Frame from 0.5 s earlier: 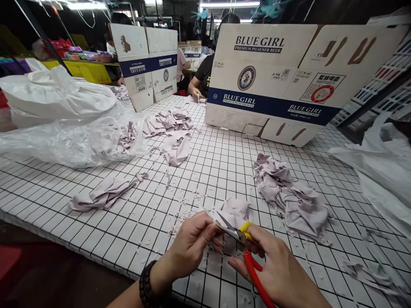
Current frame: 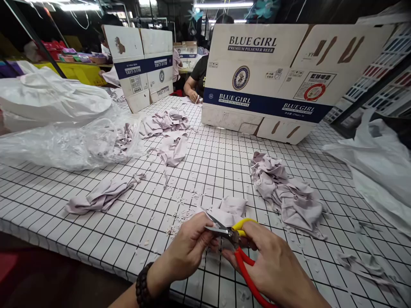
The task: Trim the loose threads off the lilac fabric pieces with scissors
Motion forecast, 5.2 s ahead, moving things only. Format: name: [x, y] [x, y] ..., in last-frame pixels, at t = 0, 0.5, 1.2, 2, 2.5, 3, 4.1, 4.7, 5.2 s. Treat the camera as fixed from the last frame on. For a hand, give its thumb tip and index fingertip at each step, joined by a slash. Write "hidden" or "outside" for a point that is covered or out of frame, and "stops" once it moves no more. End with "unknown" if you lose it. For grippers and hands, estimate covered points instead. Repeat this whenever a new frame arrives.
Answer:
red and yellow handled scissors: [236, 239] [236, 241] [235, 241] [261, 227] [322, 213] [317, 196] [237, 206] [230, 220] [265, 249]
lilac fabric piece: [230, 213] [229, 212] [229, 212] [228, 216] [192, 140] [186, 145] stops
lilac fabric piece: [297, 204] [297, 204] [297, 204] [297, 204] [297, 204] [286, 188] [209, 207] [207, 211] [220, 211]
left hand: [213, 229]/[218, 242] [214, 229]/[218, 247] [214, 229]/[220, 244] [221, 227]/[220, 215] [205, 135]/[199, 131] [294, 207]/[291, 208] [188, 193]/[194, 188] [205, 220]/[209, 237] [226, 217]/[236, 232]
right hand: [225, 248]/[243, 250] [226, 250]/[249, 256] [227, 245]/[252, 256] [241, 230]/[250, 233] [304, 210]/[315, 217] [297, 196]/[305, 200] [227, 213]/[229, 206] [226, 233]/[231, 230] [237, 247]/[248, 248]

